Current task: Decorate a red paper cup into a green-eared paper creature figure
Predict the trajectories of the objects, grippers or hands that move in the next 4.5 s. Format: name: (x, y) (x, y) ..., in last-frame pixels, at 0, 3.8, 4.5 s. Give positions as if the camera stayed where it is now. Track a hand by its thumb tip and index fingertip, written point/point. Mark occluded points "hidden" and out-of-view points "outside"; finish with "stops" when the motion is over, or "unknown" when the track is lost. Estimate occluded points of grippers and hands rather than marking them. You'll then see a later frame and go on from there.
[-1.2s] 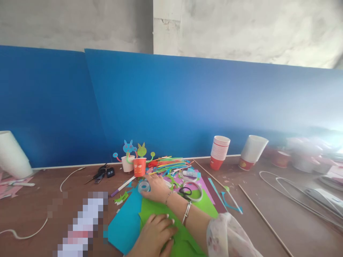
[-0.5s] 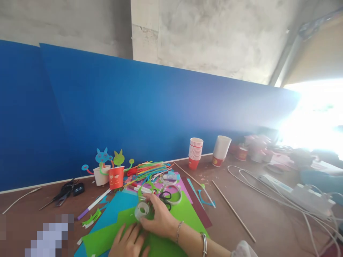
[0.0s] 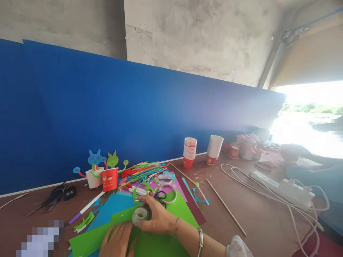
small clear tape roll: (141, 216) hidden (142, 236)
white marker with pink end: (139, 191) (126, 184) (148, 175)
right hand: (141, 227)/(139, 199) (130, 188)/(130, 187) (146, 174)/(145, 180)

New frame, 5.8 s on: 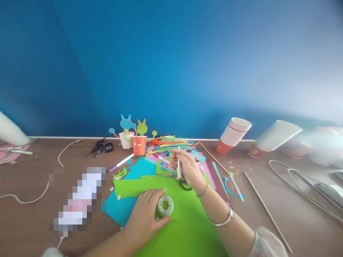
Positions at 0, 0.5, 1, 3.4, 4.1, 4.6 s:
white marker with pink end: (179, 164) (175, 159) (179, 178) (170, 191) stops
left hand: (166, 216)/(165, 192) (172, 239)/(175, 215) (165, 216)/(164, 193) (146, 191)/(151, 180) (128, 186)/(140, 175) (119, 194)/(131, 183)
right hand: (176, 154)/(170, 151) (175, 154)/(167, 157) (167, 177)/(165, 173) (180, 196)/(162, 181) (180, 198)/(162, 182) (180, 197)/(163, 184)

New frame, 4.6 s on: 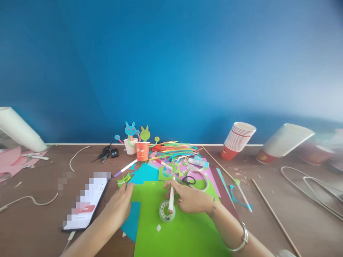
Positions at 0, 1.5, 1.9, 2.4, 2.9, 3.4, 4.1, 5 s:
small clear tape roll: (167, 211) (171, 211) (173, 215) (174, 216) (173, 215) (171, 212) (170, 212) (167, 212)
white marker with pink end: (171, 198) (165, 180) (159, 189) (150, 200) (147, 199) (153, 190) (162, 187) (179, 191)
left hand: (123, 199)/(134, 189) (193, 243)/(179, 215) (196, 248)/(180, 218) (196, 246)/(184, 219) (194, 243)/(182, 218) (194, 246)/(181, 216) (191, 246)/(179, 217) (187, 246)/(177, 215)
right hand: (182, 205)/(165, 191) (157, 182)/(158, 195) unknown

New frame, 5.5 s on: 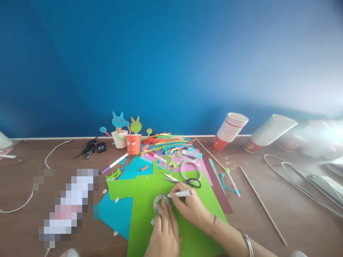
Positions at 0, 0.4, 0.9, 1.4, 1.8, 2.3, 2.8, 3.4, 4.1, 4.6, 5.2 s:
white marker with pink end: (181, 193) (182, 197) (186, 196) (171, 199) (171, 197) (169, 199) (172, 243) (156, 241) (169, 244) (182, 234) (192, 191)
left hand: (181, 231)/(172, 206) (181, 227)/(171, 212) (177, 225)/(171, 217) (175, 226)/(171, 209) (158, 206)/(163, 204) (160, 212)/(158, 207) (163, 213)/(165, 204) (162, 213)/(163, 209) (163, 214)/(163, 209) (162, 214)/(162, 209) (159, 214)/(164, 204)
right hand: (173, 193)/(173, 198) (174, 195)/(175, 201) (178, 194)/(174, 197) (173, 211)/(163, 196) (168, 212)/(163, 194) (166, 213)/(162, 193) (169, 249)/(171, 253) (156, 240)/(156, 238) outside/(164, 253) (182, 241)/(181, 244) (184, 185)/(177, 191)

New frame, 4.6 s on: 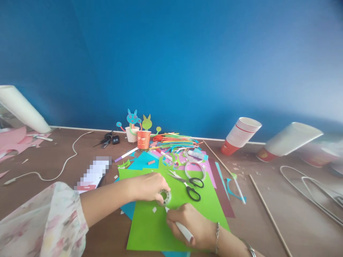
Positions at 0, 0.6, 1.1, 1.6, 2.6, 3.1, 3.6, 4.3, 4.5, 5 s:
small clear tape roll: (165, 196) (163, 197) (162, 196) (162, 196) (164, 197) (164, 196) (154, 179) (152, 192) (152, 193) (155, 195)
white marker with pink end: (181, 226) (194, 188) (184, 190) (184, 192) (182, 216) (192, 206) (188, 184) (183, 185) (184, 186) (185, 189)
left hand: (164, 205)/(164, 201) (161, 205)/(167, 197) (160, 205)/(167, 196) (159, 204)/(166, 196) (162, 204)/(164, 200) (162, 203)/(167, 198) (156, 186)/(158, 169) (150, 200)/(157, 184) (150, 202)/(157, 183) (149, 206)/(160, 183)
right hand: (180, 232)/(179, 235) (186, 182)/(180, 186) (179, 192)/(178, 191) (178, 193)/(177, 194) (175, 210)/(178, 213) (182, 201)/(182, 205) (187, 176)/(185, 181) (175, 179)/(175, 186) stops

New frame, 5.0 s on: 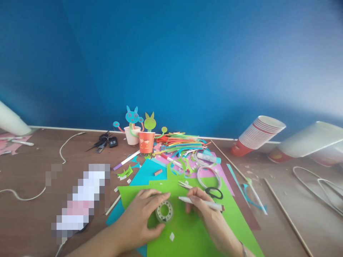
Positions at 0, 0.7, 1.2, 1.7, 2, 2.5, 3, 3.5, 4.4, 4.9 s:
white marker with pink end: (202, 203) (203, 205) (205, 207) (204, 206) (202, 207) (184, 213) (179, 230) (171, 239) (163, 196) (174, 201)
left hand: (158, 224)/(171, 196) (161, 226)/(166, 203) (162, 224)/(167, 200) (165, 235)/(166, 194) (162, 226)/(168, 202) (165, 225)/(168, 203) (165, 223)/(168, 203) (162, 225)/(168, 204) (168, 228)/(164, 205) (167, 229)/(166, 205)
right hand: (189, 194)/(189, 201) (190, 197)/(189, 205) (190, 198)/(190, 208) (190, 197)/(190, 208) (189, 199)/(188, 206) (179, 210)/(178, 215) (172, 219)/(169, 223) (161, 234)/(167, 230) (164, 202)/(163, 206) (171, 205)/(171, 210)

